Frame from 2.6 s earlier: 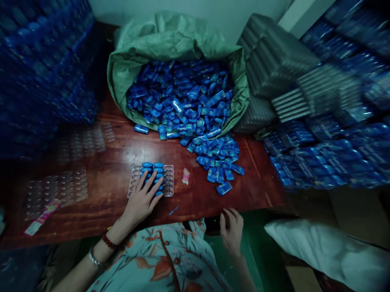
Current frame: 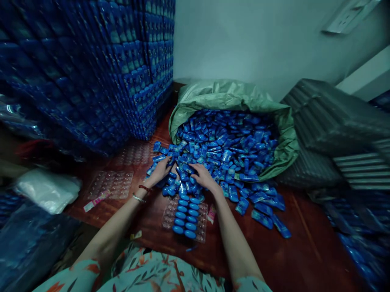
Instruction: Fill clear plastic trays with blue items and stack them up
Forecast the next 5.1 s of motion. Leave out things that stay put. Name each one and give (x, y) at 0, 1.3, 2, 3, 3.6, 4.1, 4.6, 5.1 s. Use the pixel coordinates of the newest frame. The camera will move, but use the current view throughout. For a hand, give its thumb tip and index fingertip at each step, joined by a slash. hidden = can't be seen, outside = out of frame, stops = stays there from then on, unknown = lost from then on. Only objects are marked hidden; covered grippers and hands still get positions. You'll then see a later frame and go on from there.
small blue item: hidden (166, 205) (168, 196) (172, 200) (166, 202) stops
small blue item: hidden (206, 220) (209, 210) (203, 211) (198, 214) stops
small blue item: hidden hidden hidden hidden (176, 182) (156, 213) (165, 209) (164, 209)
small blue item: hidden hidden hidden hidden (198, 189) (207, 226) (198, 222) (197, 224)
left hand: (171, 165)/(173, 157) (166, 209)/(168, 203) (167, 198)/(171, 191) (169, 206)/(180, 201) (178, 189)/(182, 178) (154, 215)/(160, 207) (159, 215)/(169, 208) (162, 215)/(171, 209)
right hand: (191, 173)/(187, 164) (208, 223)/(205, 215) (212, 215)/(210, 211) (205, 211)/(203, 210) (198, 193)/(198, 183) (213, 233)/(214, 228) (209, 228)/(199, 227) (203, 229)/(196, 223)

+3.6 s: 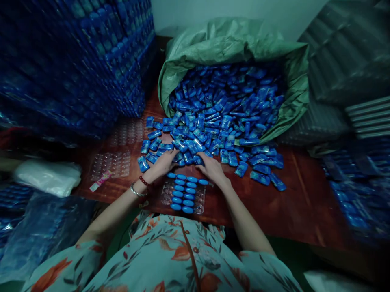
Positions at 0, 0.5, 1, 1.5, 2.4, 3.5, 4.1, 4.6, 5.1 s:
small blue item: (175, 156) (159, 186) (167, 181) (166, 181) (163, 179) stops
small blue item: (197, 160) (208, 191) (200, 189) (199, 190) (195, 186) stops
small blue item: hidden hidden hidden (169, 163) (164, 161) (162, 186) stops
small blue item: hidden hidden hidden hidden (182, 148) (194, 191) stops
small blue item: hidden hidden hidden hidden hidden hidden (162, 149) (152, 160) (145, 196)
small blue item: hidden hidden hidden hidden hidden hidden (165, 141) (201, 169) (195, 200)
left hand: (177, 162)/(181, 151) (156, 187)/(161, 180) (161, 187)/(170, 179) (163, 186)/(172, 180) (163, 163)/(163, 159) (158, 192)/(168, 186) (167, 158)/(168, 152) (156, 163)/(159, 156) (144, 198)/(144, 192)
right hand: (198, 163)/(197, 154) (214, 195)/(215, 191) (210, 192)/(201, 192) (204, 193)/(197, 189) (185, 151)/(184, 147) (195, 196)/(191, 196) (166, 145)/(165, 141) (202, 168)/(198, 163) (204, 206)/(194, 198)

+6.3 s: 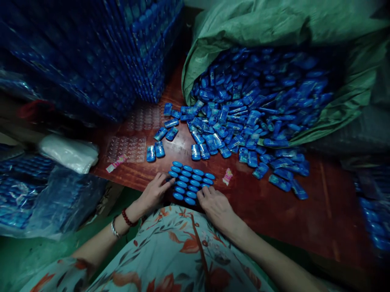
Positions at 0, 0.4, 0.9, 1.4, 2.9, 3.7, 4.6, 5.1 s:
clear plastic tray: (188, 187) (188, 187) (188, 187) (188, 187) (190, 171) (192, 165) stops
small blue item: (203, 192) (203, 187) (208, 171) stops
small blue item: (151, 153) (151, 153) (148, 155) (155, 181) (173, 175) (175, 167) stops
small blue item: (160, 149) (160, 149) (159, 146) (224, 194) (205, 181) (206, 175) stops
small blue item: (160, 134) (160, 134) (160, 134) (160, 134) (160, 134) (160, 134) (162, 136) (162, 172)
small blue item: (172, 134) (172, 134) (172, 134) (172, 134) (172, 134) (172, 134) (170, 135) (225, 171)
left hand: (168, 186)/(178, 178) (160, 172)/(163, 164) (155, 161)/(154, 152) (152, 186)/(154, 179) (168, 183)/(179, 176) (170, 174)/(182, 167) (162, 139)/(163, 132) (158, 173)/(158, 170)
right hand: (204, 196)/(201, 197) (201, 185)/(200, 177) (160, 152)/(161, 145) (226, 197)/(222, 188) (208, 183)/(204, 180) (205, 177)/(203, 173) (167, 135)/(166, 130) (225, 173)/(225, 167)

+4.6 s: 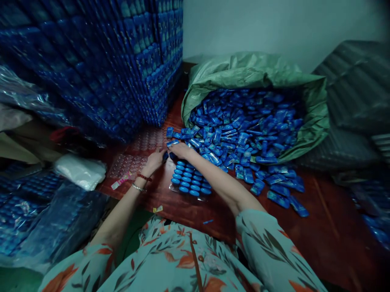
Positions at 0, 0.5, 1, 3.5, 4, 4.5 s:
clear plastic tray: (191, 180) (191, 180) (191, 180) hidden outside hidden
small blue item: (165, 155) (164, 188) (172, 189) hidden hidden hidden
small blue item: (172, 154) (222, 185) (204, 199) hidden hidden hidden
left hand: (165, 158)/(166, 151) (161, 189)/(161, 185) (163, 197)/(174, 191) unknown
right hand: (170, 153)/(169, 150) (221, 186)/(221, 181) (210, 202)/(203, 199) unknown

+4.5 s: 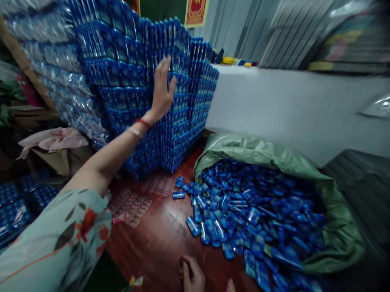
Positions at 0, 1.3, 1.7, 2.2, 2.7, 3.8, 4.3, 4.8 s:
clear plastic tray: (160, 183) (177, 266) (183, 266) stops
small blue item: hidden (192, 225) (195, 224) (211, 273) (196, 251) (199, 255) (201, 258) (198, 252)
small blue item: hidden hidden hidden (186, 185) (181, 231) (182, 234) (186, 245) (185, 247)
left hand: (175, 82)/(172, 63) outside (184, 208)/(184, 203) (183, 195)/(190, 185) (183, 233)/(184, 228) (180, 234)/(184, 229) (176, 250)/(183, 243) (171, 246)/(180, 241)
right hand: (185, 262)/(180, 258) (200, 229)/(198, 226) (198, 232)/(197, 221) (216, 276)/(220, 266) (200, 256)/(194, 245) (204, 250)/(201, 244) (204, 263)/(204, 257) (205, 262)/(199, 257)

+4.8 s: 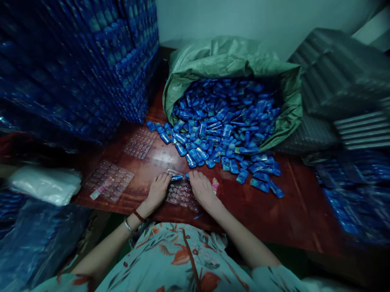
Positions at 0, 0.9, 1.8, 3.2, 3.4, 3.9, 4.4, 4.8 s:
small blue item: hidden hidden (180, 145) (173, 179) (177, 181) (178, 176) stops
small blue item: hidden hidden (193, 158) (189, 184) (187, 182) (188, 179) stops
small blue item: hidden hidden hidden hidden hidden hidden (187, 155) (159, 162)
small blue item: hidden hidden hidden hidden hidden hidden (199, 158) (194, 188)
left hand: (166, 182)/(172, 176) (175, 174)/(181, 175) (182, 152)/(184, 151) (169, 182)/(174, 180) (172, 183)/(177, 183) (176, 170)/(178, 166) (186, 156)/(191, 154) (163, 164)/(164, 158)
right hand: (195, 180)/(190, 178) (192, 179)/(186, 175) (192, 161)/(192, 152) (197, 186)/(187, 180) (193, 185)/(187, 181) (197, 177)/(195, 168) (201, 165)/(200, 158) (200, 191)/(196, 186)

